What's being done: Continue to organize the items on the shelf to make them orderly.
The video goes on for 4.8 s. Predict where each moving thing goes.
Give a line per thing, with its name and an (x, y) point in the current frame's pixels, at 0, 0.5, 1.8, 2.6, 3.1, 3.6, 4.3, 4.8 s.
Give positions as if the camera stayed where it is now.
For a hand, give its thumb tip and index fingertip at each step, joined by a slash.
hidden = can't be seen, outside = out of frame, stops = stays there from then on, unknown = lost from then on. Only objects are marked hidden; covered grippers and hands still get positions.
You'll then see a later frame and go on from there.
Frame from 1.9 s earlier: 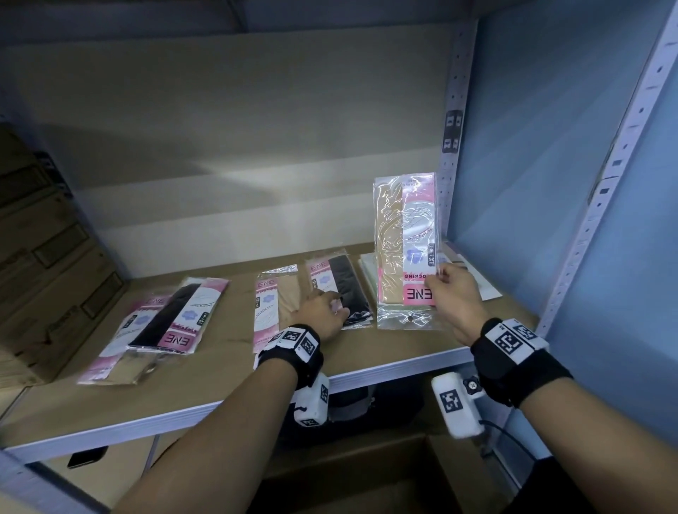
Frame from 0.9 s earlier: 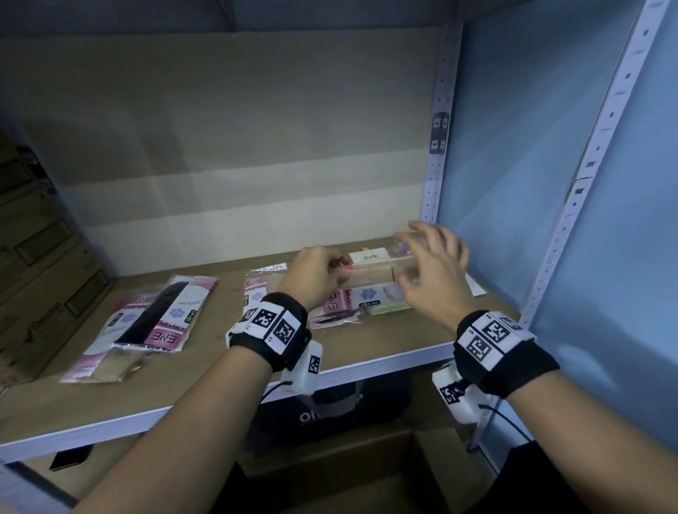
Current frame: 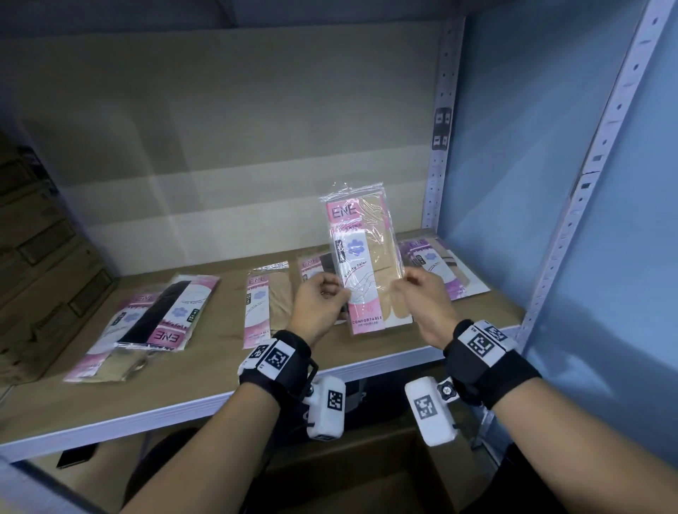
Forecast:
beige stocking packet with pink label: (366, 260) (315, 262) (263, 303) (267, 309) stops
black stocking packet with pink label: (169, 313) (169, 313) (169, 313) (163, 311) (170, 311) (174, 292) (262, 231) (361, 228)
beige stocking packet with pink label: (111, 338) (111, 338) (111, 338) (111, 338) (108, 338) (96, 335) (154, 238) (258, 224)
left hand: (346, 291)/(343, 285) (292, 294)/(289, 289) (250, 317)/(246, 308) (92, 354)/(72, 355) (99, 353)/(77, 365) (69, 354)/(62, 358) (156, 297)/(146, 296) (263, 294)/(252, 287)
right hand: (393, 283)/(382, 278) (344, 295)/(343, 270) (277, 308)/(282, 309) (157, 328)/(177, 339) (169, 337)/(176, 337) (180, 310)/(192, 307) (271, 271)/(281, 262) (373, 269)/(384, 254)

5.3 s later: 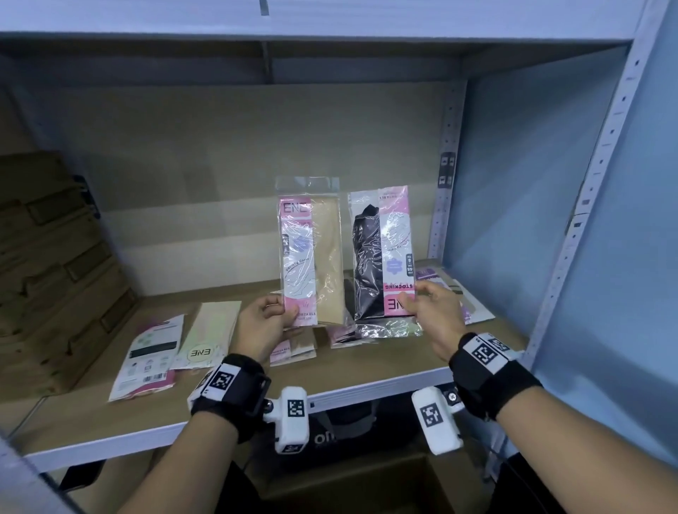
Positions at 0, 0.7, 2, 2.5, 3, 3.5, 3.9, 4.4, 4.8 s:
black stocking packet with pink label: (382, 260) (380, 262) (368, 278) (356, 284) (336, 289) (338, 326) (348, 278) (341, 281) (354, 294)
beige stocking packet with pink label: (311, 254) (309, 261) (287, 322) stops
left hand: (296, 312)/(290, 306) (292, 318)/(285, 313) (293, 343)/(288, 337) (350, 315)/(339, 311) (292, 294)/(300, 286) (295, 300)/(311, 292) (304, 291)/(283, 270) (336, 324)/(317, 303) (347, 310)/(335, 300)
right hand: (400, 298)/(409, 284) (395, 300)/(403, 286) (385, 314)/(393, 301) (375, 318)/(383, 307) (385, 296)/(394, 264) (364, 326)/(363, 322) (377, 295)/(380, 295) (361, 303)/(361, 304) (374, 309)/(377, 295)

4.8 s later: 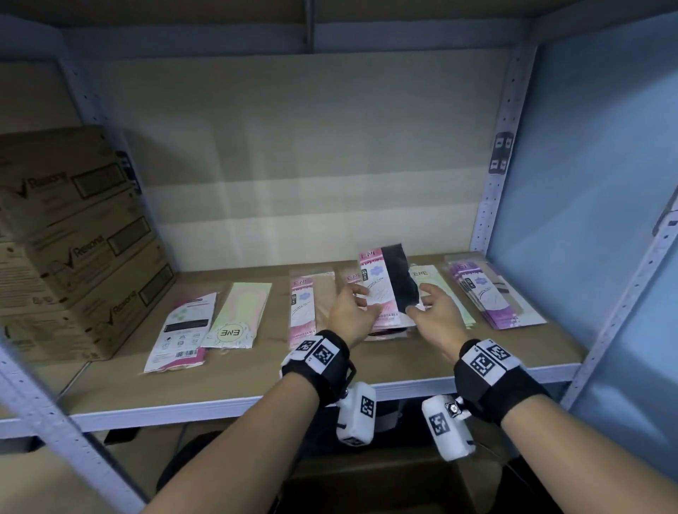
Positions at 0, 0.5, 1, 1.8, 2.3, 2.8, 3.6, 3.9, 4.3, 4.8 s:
black stocking packet with pink label: (388, 286) (375, 291) (375, 295) (370, 300) stops
beige stocking packet with pink label: (181, 331) (181, 331) (181, 331) (181, 331) (181, 331) (180, 331) (171, 386) (169, 388) (124, 360) (135, 387)
green and pink sock packet: (238, 315) (238, 315) (238, 315) (238, 315) (238, 315) (224, 312) (232, 374) (237, 371) (236, 370) (242, 377)
left hand: (380, 303)/(368, 291) (380, 315)/(366, 302) (377, 319)/(367, 305) (302, 322)/(293, 307) (206, 347)/(197, 332) (175, 373)/(177, 347) (190, 452)/(166, 409) (189, 425)/(167, 407) (118, 409)/(104, 415) (126, 420)/(107, 427)
right hand: (409, 304)/(414, 288) (400, 306)/(402, 294) (398, 312)/(402, 299) (364, 304)/(368, 293) (279, 319)/(286, 304) (218, 358)/(225, 339) (224, 427)/(234, 394) (222, 414)/(236, 389) (230, 412)/(247, 390) (269, 377)/(294, 391)

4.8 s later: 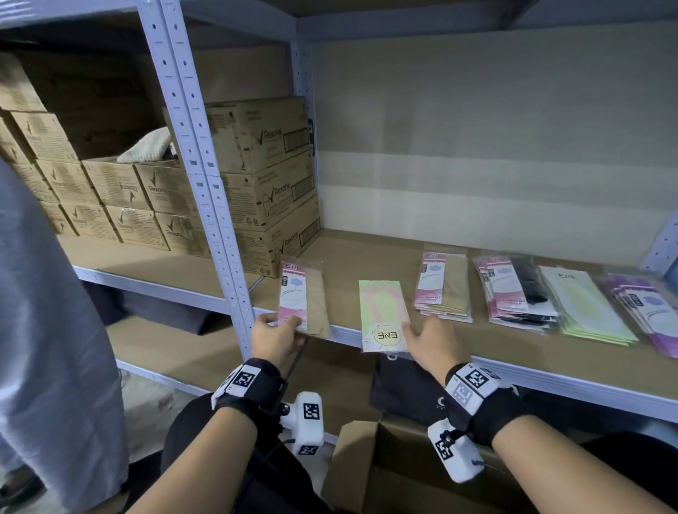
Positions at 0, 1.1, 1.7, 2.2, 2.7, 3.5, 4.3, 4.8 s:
beige stocking packet with pink label: (303, 298) (324, 246) (408, 233) (485, 243) (453, 269) (451, 276) (464, 268) (464, 268)
green and pink sock packet: (383, 315) (425, 247) (496, 249) (581, 270) (562, 267) (540, 260) (528, 264) (533, 300)
left hand: (296, 318)/(286, 318) (318, 304)/(314, 295) (399, 297)/(393, 285) (470, 302)/(463, 288) (441, 285)/(439, 279) (442, 291)/(437, 280) (515, 284)/(509, 278) (507, 274)/(522, 271)
right hand: (405, 322)/(423, 341) (437, 304)/(433, 306) (514, 308)/(509, 304) (604, 335)/(599, 332) (586, 327)/(578, 321) (570, 316)/(562, 317) (556, 313)/(562, 310) (570, 297)/(564, 290)

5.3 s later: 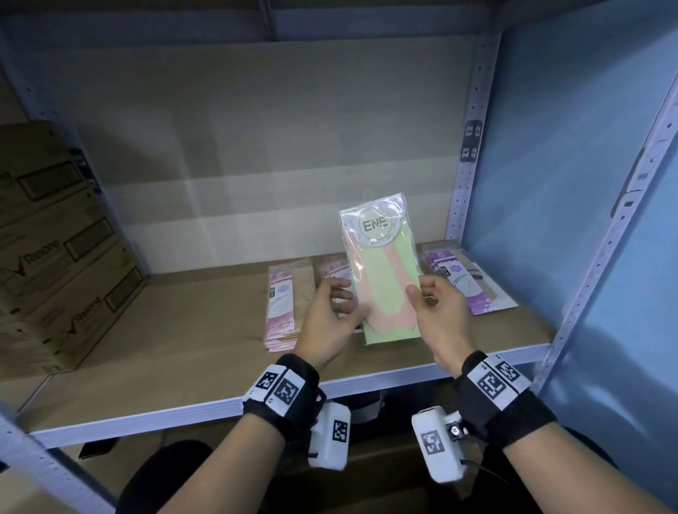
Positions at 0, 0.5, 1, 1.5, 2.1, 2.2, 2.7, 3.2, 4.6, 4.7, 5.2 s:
green and pink sock packet: (382, 269) (410, 261) (411, 279) (408, 283) stops
stack of beige stocking packets: hidden hidden hidden hidden hidden hidden (293, 303) (294, 305) (195, 321) stops
left hand: (370, 304)/(351, 285) (404, 284)/(382, 262) (427, 303)/(406, 288) (418, 308)/(400, 298) (313, 309)/(308, 284) (300, 325)/(289, 295) (283, 350)/(278, 314) (281, 346)/(280, 315) (163, 373)/(167, 339) (162, 372)/(167, 339) (195, 349)/(191, 310)
right hand: (411, 284)/(413, 280) (434, 296)/(446, 263) (434, 300)/(436, 285) (425, 304)/(429, 290) (334, 289)/(334, 269) (308, 301)/(307, 278) (298, 347)/(293, 307) (297, 343)/(293, 310) (186, 364)/(179, 331) (187, 367)/(177, 326) (246, 341)/(248, 302)

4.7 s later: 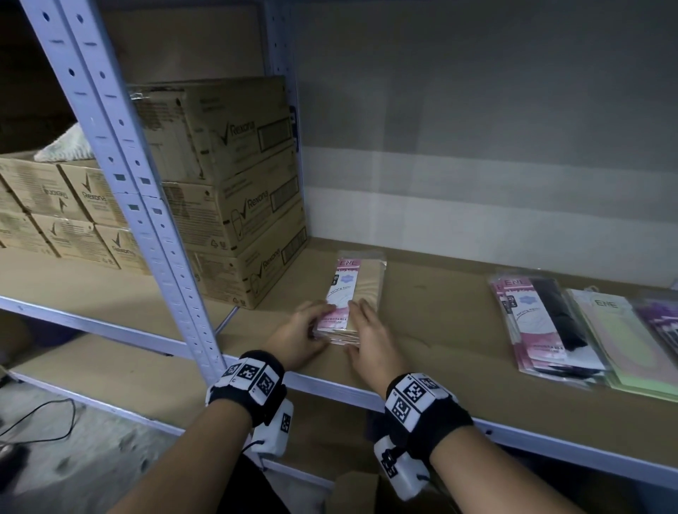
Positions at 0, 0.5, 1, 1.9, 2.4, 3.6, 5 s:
stack of black stocking packets: (546, 326) (546, 326) (543, 324) (534, 320) (516, 320) (444, 307) (451, 308)
left hand: (328, 342)/(334, 310) (370, 334)/(370, 292) (512, 370)/(516, 326) (531, 373)/(535, 338) (507, 372)/(513, 337) (436, 345)/(438, 298) (610, 376)/(621, 359)
right hand: (350, 345)/(348, 301) (422, 345)/(429, 302) (566, 372)/(570, 329) (564, 379)/(563, 343) (537, 377)/(535, 341) (468, 352)/(476, 308) (664, 400)/(655, 368)

